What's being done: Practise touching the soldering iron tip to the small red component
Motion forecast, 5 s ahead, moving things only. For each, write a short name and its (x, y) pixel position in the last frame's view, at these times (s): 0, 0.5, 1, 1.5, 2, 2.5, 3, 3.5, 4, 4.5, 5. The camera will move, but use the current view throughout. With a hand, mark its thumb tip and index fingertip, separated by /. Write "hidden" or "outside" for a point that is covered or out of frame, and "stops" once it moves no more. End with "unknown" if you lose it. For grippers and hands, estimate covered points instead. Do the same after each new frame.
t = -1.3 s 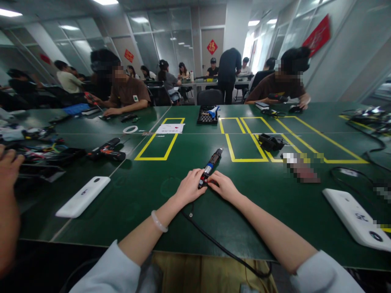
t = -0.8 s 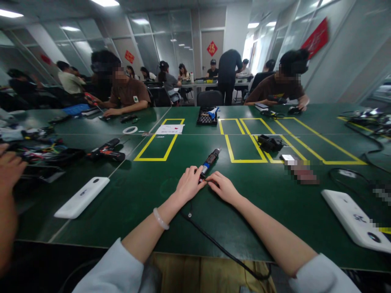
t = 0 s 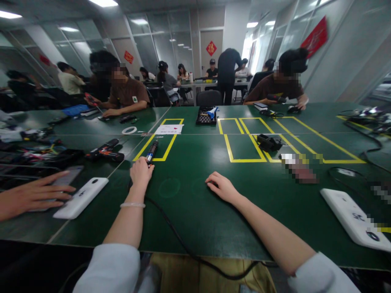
black corded soldering iron with blue label: (151, 154) (149, 156) (149, 156) (149, 156) (149, 156) (149, 156) (162, 157) (197, 166) (205, 169) (206, 167) (183, 156)
small red component: hidden (179, 165) (205, 183) (204, 181) (203, 183) (203, 184) (202, 184) (204, 181) (202, 184) hidden hidden
left hand: (153, 166)/(147, 161) (179, 167)/(180, 165) (205, 185)/(208, 175) (205, 184)/(206, 182) (169, 163)/(165, 156) (154, 167)/(146, 161) (167, 171)/(161, 162) (196, 184)/(195, 168) (202, 189)/(203, 172) (204, 185)/(204, 170) (181, 172)/(178, 160)

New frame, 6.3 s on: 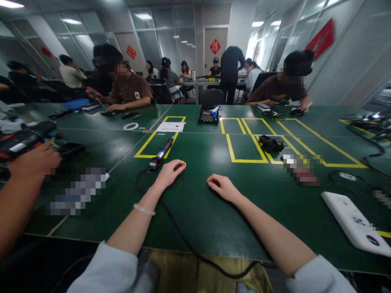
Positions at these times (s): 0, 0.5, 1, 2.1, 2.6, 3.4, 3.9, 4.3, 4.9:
black corded soldering iron with blue label: (161, 153) (161, 153) (161, 153) (164, 153) (181, 155) (212, 169) (212, 167) (186, 156) (161, 151)
small red component: (182, 164) (208, 183) (208, 178) (206, 182) (206, 181) (204, 183) hidden hidden hidden
left hand: (184, 166)/(185, 165) (206, 183)/(210, 174) (206, 181)/(208, 180) (163, 167)/(160, 158) (179, 172)/(177, 162) (206, 188)/(208, 171) (206, 183)/(205, 167) (182, 170)/(179, 158) (160, 164)/(155, 156)

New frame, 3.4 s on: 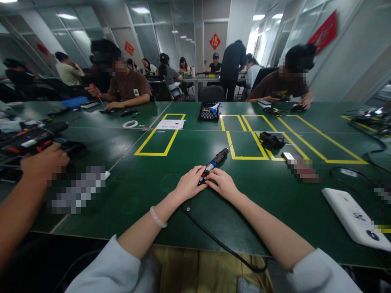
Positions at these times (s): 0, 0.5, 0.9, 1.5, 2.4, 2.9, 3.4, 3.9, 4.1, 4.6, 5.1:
black corded soldering iron with blue label: (213, 165) (212, 164) (186, 153) (160, 148) (160, 150) (160, 150) (160, 150) (160, 150) (160, 150) (161, 148) (167, 149)
left hand: (206, 185)/(209, 168) (206, 180)/(206, 164) (182, 168)/(178, 156) (159, 161)/(155, 153) (208, 180)/(211, 170) (208, 181)/(211, 170) (207, 179)/(208, 177) (207, 178)/(207, 180) (196, 167)/(197, 166) (159, 163)/(154, 155) (169, 165)/(164, 157)

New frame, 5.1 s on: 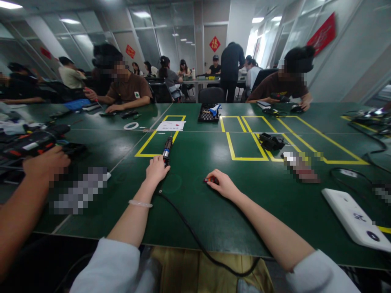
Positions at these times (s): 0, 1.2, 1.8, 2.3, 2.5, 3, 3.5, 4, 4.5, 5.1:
black corded soldering iron with blue label: (167, 151) (213, 164) (213, 164) (203, 159) (188, 154) (162, 149) stops
small red component: (206, 180) (205, 180) (199, 175) (194, 172) hidden hidden hidden (196, 169) (205, 179) (207, 179)
left hand: (169, 166)/(164, 159) (205, 184)/(208, 169) (207, 181)/(209, 167) (197, 174)/(197, 161) (184, 168)/(182, 157) (162, 161)/(157, 154) (160, 159)/(157, 160) (197, 172)/(198, 170) (207, 180)/(209, 176) (208, 182)/(209, 179)

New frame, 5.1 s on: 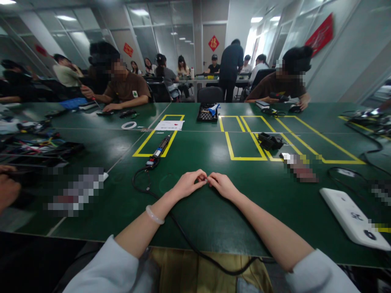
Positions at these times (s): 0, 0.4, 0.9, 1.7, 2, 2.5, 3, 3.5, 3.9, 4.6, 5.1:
black corded soldering iron with blue label: (158, 151) (158, 151) (160, 149) (182, 155) (204, 163) (209, 165) (211, 165) (207, 160) (175, 150) (153, 149) (151, 153)
left hand: (207, 183)/(207, 179) (203, 176)/(204, 174) (160, 162)/(153, 154) (183, 171)/(179, 160) (201, 182)/(201, 166) (203, 185)/(205, 168) (206, 184)/(207, 167) (203, 175)/(200, 161) (174, 162)/(168, 154) (152, 160)/(148, 158) (203, 179)/(206, 176)
right hand: (208, 179)/(209, 183) (208, 182)/(207, 180) (207, 182)/(206, 181) (205, 181)/(206, 180) (206, 180)/(209, 179) (208, 182)/(209, 181) (206, 181)/(206, 181) (211, 176)/(209, 174) (212, 177)/(209, 174) (210, 179)/(208, 176) (209, 183)/(205, 176)

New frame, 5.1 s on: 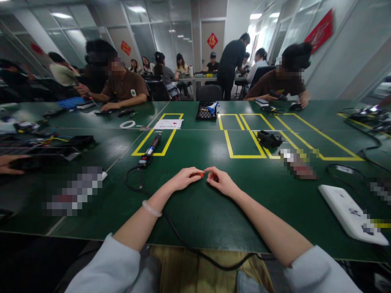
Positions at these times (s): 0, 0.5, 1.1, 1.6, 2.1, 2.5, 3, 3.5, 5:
black corded soldering iron with blue label: (150, 151) (150, 151) (150, 151) (150, 151) (151, 149) (156, 149) (194, 157) (209, 163) (151, 147)
left hand: (202, 177)/(205, 174) (204, 181)/(208, 167) (204, 180)/(208, 170) (197, 171)/(198, 169) (152, 162)/(145, 157) (162, 163)/(156, 157) (193, 174)/(191, 161) (205, 182)/(206, 166) (151, 159)/(147, 156)

